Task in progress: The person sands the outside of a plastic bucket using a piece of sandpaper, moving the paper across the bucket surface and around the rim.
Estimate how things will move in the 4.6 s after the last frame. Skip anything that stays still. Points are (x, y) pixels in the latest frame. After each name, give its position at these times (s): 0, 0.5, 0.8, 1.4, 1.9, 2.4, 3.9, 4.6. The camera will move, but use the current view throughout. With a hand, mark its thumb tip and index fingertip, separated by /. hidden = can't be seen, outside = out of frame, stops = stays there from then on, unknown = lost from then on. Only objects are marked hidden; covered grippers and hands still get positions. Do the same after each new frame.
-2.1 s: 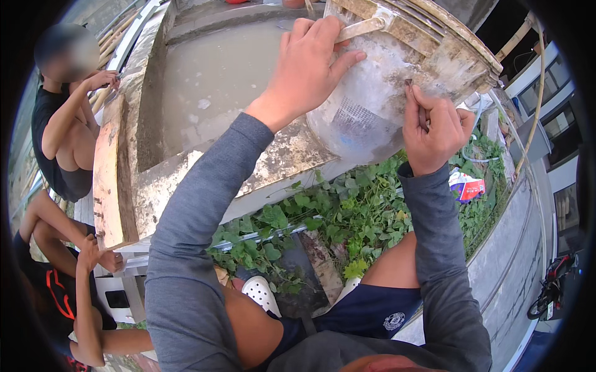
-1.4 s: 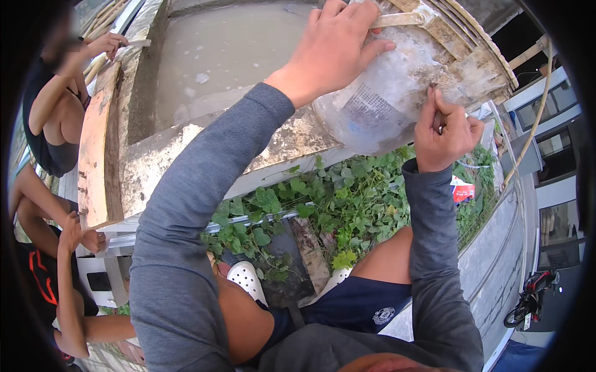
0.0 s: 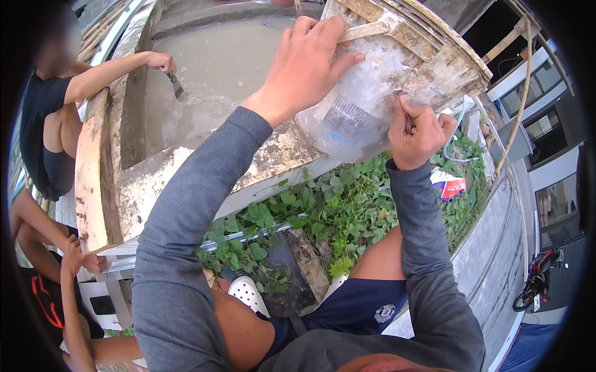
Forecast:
reddish-brown piece of sandpaper: (407, 117) (410, 112) (414, 112) (374, 137) hidden hidden (399, 139) (332, 174)
left hand: (360, 59)/(343, 38) (360, 58)/(341, 36) (361, 58)/(343, 36) (356, 60)/(339, 42) (364, 85)/(327, 45) (361, 70)/(324, 44) (371, 56)/(342, 36) (307, 111)/(292, 110)
right hand: (394, 96)/(402, 104) (397, 92)/(407, 100) (398, 94)/(409, 104) (357, 124)/(367, 129) (288, 208)/(295, 196) (301, 213)/(307, 200) (392, 139)/(403, 137) (337, 168)/(340, 158)

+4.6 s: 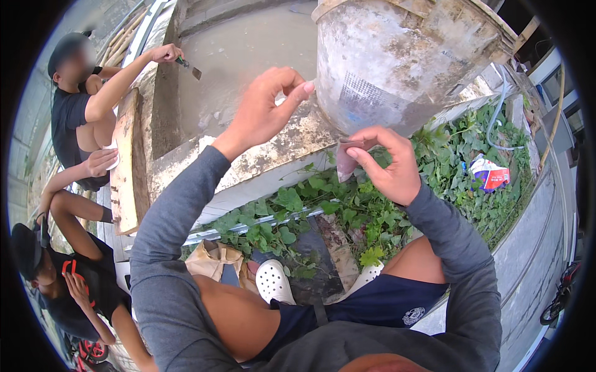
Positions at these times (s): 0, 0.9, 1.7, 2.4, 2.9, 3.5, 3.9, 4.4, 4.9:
reddish-brown piece of sandpaper: (346, 158) (347, 156) (321, 149) (323, 157) (301, 110) (323, 79) (306, 70) (297, 51) (376, 65)
left hand: (313, 92)/(301, 93) (335, 147)/(336, 132) (328, 152)/(325, 143) (323, 151)/(319, 143) (311, 87)/(307, 91) (366, 101)/(326, 80) (319, 57)/(313, 63) (338, 74)/(320, 45) (403, 145)/(373, 60)
right hand: (351, 151)/(355, 140) (359, 139)/(361, 134) (334, 149)/(326, 123) (332, 159)/(328, 125) (342, 150)/(343, 147) (340, 205)/(334, 199) (349, 214)/(340, 205) (362, 218)/(353, 208) (359, 225)/(351, 214)

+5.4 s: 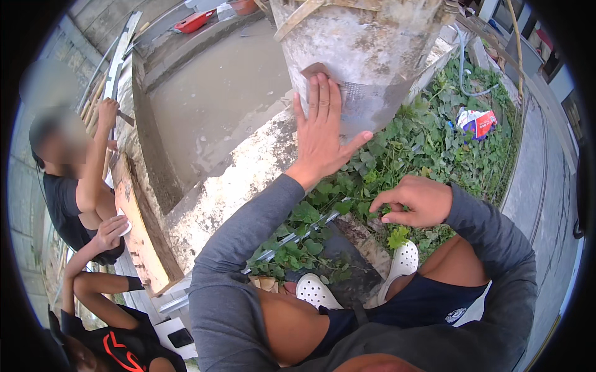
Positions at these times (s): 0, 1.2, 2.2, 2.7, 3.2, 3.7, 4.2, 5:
reddish-brown piece of sandpaper: (319, 78) (309, 94) (289, 87) (290, 113) (320, 172) (346, 183) (341, 201) (337, 203)
left hand: (371, 132)/(325, 76) (353, 137)/(315, 88) (331, 92)/(290, 83) (285, 104)/(288, 108) (321, 161)/(320, 161) (272, 120)/(275, 126) (210, 163)/(199, 151) (214, 177)/(197, 151)
right hand: (386, 222)/(377, 213) (375, 231)/(363, 221) (372, 231)/(362, 220) (368, 219)/(357, 206) (338, 163)/(327, 149) (357, 184)/(362, 182) (356, 203)/(359, 197) (352, 207)/(354, 200)

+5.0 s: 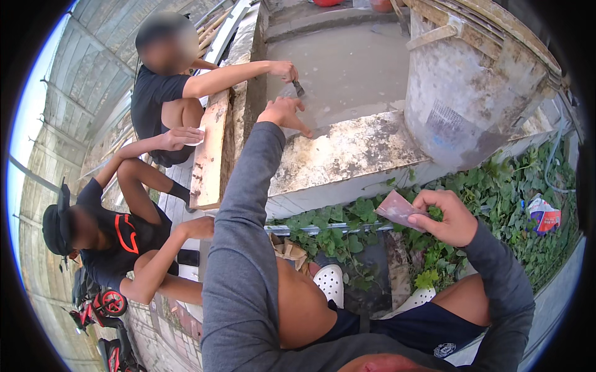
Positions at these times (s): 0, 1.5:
left hand: (306, 138)/(300, 110) (288, 134)/(287, 119)

